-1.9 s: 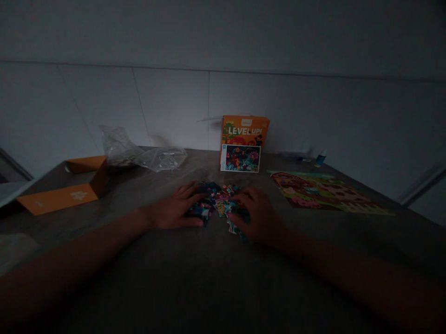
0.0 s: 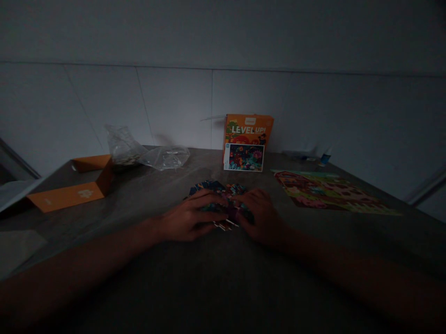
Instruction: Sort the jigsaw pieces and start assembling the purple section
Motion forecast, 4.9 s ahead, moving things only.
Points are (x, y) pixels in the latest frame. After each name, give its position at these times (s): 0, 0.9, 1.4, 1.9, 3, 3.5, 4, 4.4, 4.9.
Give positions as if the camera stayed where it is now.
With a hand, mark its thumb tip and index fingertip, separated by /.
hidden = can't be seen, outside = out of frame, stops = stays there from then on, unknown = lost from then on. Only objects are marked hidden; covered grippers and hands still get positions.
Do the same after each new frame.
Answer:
purple jigsaw piece with a dark straight edge: hidden hidden hidden hidden (232, 213) (227, 217) (226, 239) stops
left hand: (216, 225)/(230, 221) (216, 220)/(219, 220) (207, 195)/(210, 195) (197, 184)/(194, 185) (200, 195)/(203, 184) (215, 220)/(225, 207) (216, 217)/(219, 196) (218, 220)/(222, 204) (218, 219)/(223, 199)
right hand: (240, 212)/(230, 200) (240, 202)/(239, 204) (245, 195)/(244, 195) (241, 202)/(238, 201) (241, 211)/(238, 199) (235, 219)/(228, 208) (234, 217)/(235, 191) (237, 220)/(227, 203) (232, 227)/(225, 210)

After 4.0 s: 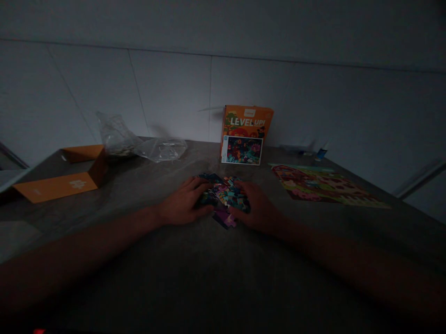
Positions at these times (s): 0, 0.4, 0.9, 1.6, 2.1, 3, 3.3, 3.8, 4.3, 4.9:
left hand: (213, 208)/(216, 188) (214, 211)/(219, 195) (215, 210)/(220, 191) (215, 212)/(219, 192) (216, 213)/(222, 197) (214, 213)/(223, 196) (214, 213)/(220, 198) (213, 213)/(217, 200) (214, 213)/(220, 198) (215, 216)/(226, 205)
right hand: (230, 208)/(232, 183) (234, 211)/(224, 194) (229, 218)/(221, 201) (228, 217)/(226, 186) (229, 213)/(223, 194) (227, 216)/(223, 192) (227, 218)/(222, 196) (236, 197)/(240, 188) (235, 202)/(235, 190) (234, 205)/(231, 190)

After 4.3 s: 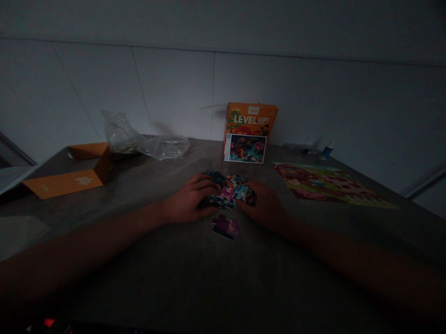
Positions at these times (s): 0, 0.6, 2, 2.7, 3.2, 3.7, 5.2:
purple jigsaw piece with a dark straight edge: (226, 227) (226, 227) (226, 227) (225, 214) (225, 208) (223, 200) (223, 200)
purple jigsaw piece with ring patterns: hidden hidden (235, 204) (229, 247) stops
left hand: (217, 211)/(224, 196) (219, 214)/(229, 203) (216, 215)/(235, 216) (213, 222)/(227, 221) (220, 213)/(219, 185) (215, 200)/(218, 181) (176, 230)/(175, 223)
right hand: (238, 200)/(239, 189) (237, 203)/(234, 188) (233, 208)/(230, 205) (232, 272)/(231, 245) (231, 207)/(230, 198) (237, 214)/(223, 210) (235, 248)/(217, 242)

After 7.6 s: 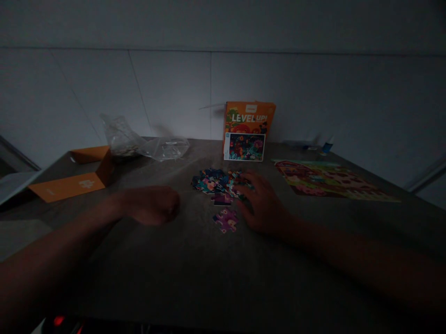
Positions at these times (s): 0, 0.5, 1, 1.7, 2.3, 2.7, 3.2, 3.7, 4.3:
pile of colorful jigsaw pieces: (223, 183) (226, 181) (226, 181) (230, 180) (226, 182) (232, 180) (229, 181) (229, 181) (225, 182)
left hand: (169, 217)/(164, 223) (223, 253)/(231, 248) (224, 228)/(225, 220) (211, 196)/(216, 193) (208, 193)/(205, 181) (213, 198)/(220, 190) (224, 237)/(228, 229) (224, 235)/(227, 225) (224, 203)/(213, 171)
right hand: (241, 201)/(233, 189) (235, 214)/(226, 208) (231, 231)/(232, 225) (243, 198)/(238, 189) (244, 194)/(241, 176) (233, 226)/(225, 213) (229, 239)/(233, 225) (230, 239)/(232, 223) (229, 200)/(243, 174)

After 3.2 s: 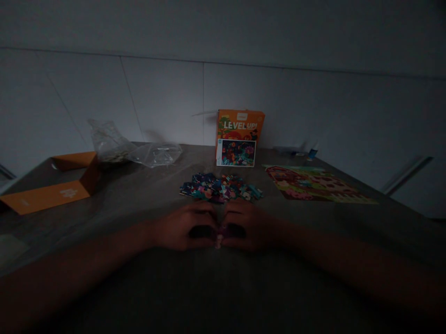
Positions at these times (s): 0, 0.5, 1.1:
left hand: (215, 245)/(219, 237) (216, 243)/(219, 232) (216, 210)/(205, 177)
right hand: (221, 247)/(224, 232) (221, 247)/(224, 230) (221, 207)/(235, 180)

